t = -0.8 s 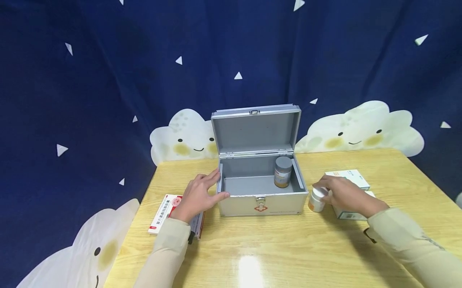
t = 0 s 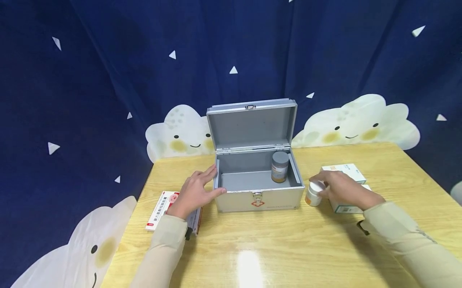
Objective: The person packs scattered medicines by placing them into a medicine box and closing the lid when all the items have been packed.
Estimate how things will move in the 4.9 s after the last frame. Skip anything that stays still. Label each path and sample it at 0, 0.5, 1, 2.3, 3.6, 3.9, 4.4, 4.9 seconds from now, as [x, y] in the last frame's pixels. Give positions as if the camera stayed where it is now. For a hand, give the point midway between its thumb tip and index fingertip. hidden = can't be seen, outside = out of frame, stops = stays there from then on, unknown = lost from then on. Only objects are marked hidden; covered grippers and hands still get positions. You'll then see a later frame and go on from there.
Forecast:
small white pill bottle: [314, 194] [315, 193] [318, 191] [326, 168] [285, 172] [284, 173] [280, 174] [280, 176]
right hand: [316, 188] [316, 188] [320, 185] [326, 161] [284, 167] stops

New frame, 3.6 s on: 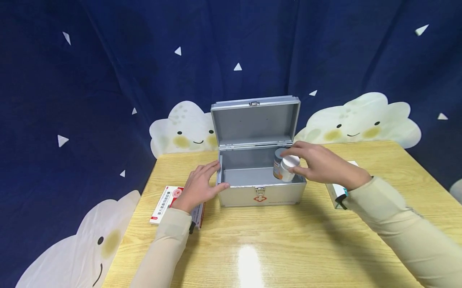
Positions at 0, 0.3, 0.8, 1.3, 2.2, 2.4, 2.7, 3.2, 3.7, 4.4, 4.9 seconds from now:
small white pill bottle: [287, 168] [286, 169] [283, 170] [282, 173] [280, 175] [281, 175] [285, 177] [286, 177] stops
right hand: [287, 163] [287, 165] [286, 168] [285, 166] [281, 172] [285, 173] [288, 173] [289, 171] [290, 169] [285, 164] [308, 149]

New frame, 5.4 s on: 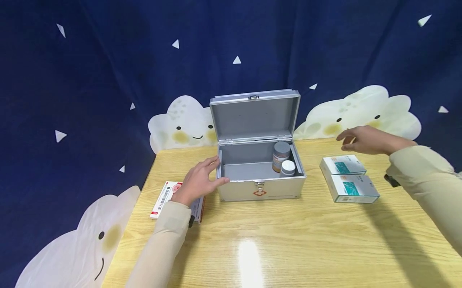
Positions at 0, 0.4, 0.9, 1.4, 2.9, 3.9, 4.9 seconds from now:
right hand: [340, 145] [360, 154] [358, 164] [350, 163] [353, 167] [346, 153] [342, 157]

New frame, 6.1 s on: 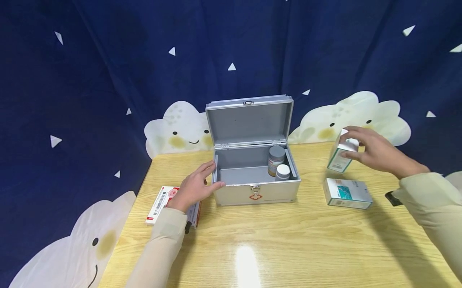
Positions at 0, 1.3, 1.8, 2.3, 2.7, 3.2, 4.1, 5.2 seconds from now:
white and teal medicine carton: [343, 152] [308, 140] [278, 152] [260, 160] [259, 162] [259, 162] [261, 169] [263, 171]
right hand: [343, 151] [315, 141] [275, 148] [255, 155] [254, 156] [255, 156] [260, 165] [262, 168]

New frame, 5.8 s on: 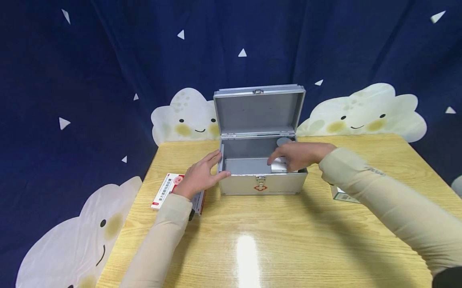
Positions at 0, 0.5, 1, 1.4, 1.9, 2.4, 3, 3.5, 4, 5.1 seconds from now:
white and teal medicine carton: [279, 166] [284, 168] [284, 169] [285, 169] [289, 168] stops
white and teal medicine carton: [341, 195] [341, 195] [341, 195] [341, 195] [341, 195] [341, 195] [356, 182] [358, 184] [364, 185] [366, 182]
right hand: [281, 168] [285, 169] [285, 171] [286, 166] [335, 154] [359, 173] [353, 180] [367, 186] [366, 192] [360, 172]

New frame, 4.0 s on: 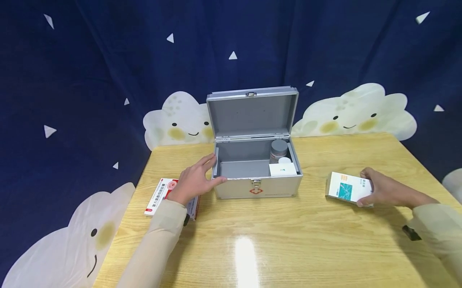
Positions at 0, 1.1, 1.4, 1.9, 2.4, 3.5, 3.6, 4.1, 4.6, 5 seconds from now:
white and teal medicine carton: [350, 189] [347, 186] [347, 188] [347, 183] [351, 155] [262, 145] [256, 149] [243, 161] [245, 163] [244, 167]
right hand: [359, 191] [353, 172] [351, 172] [353, 168] [354, 137] [268, 125] [262, 130] [245, 147] [247, 149] [245, 154]

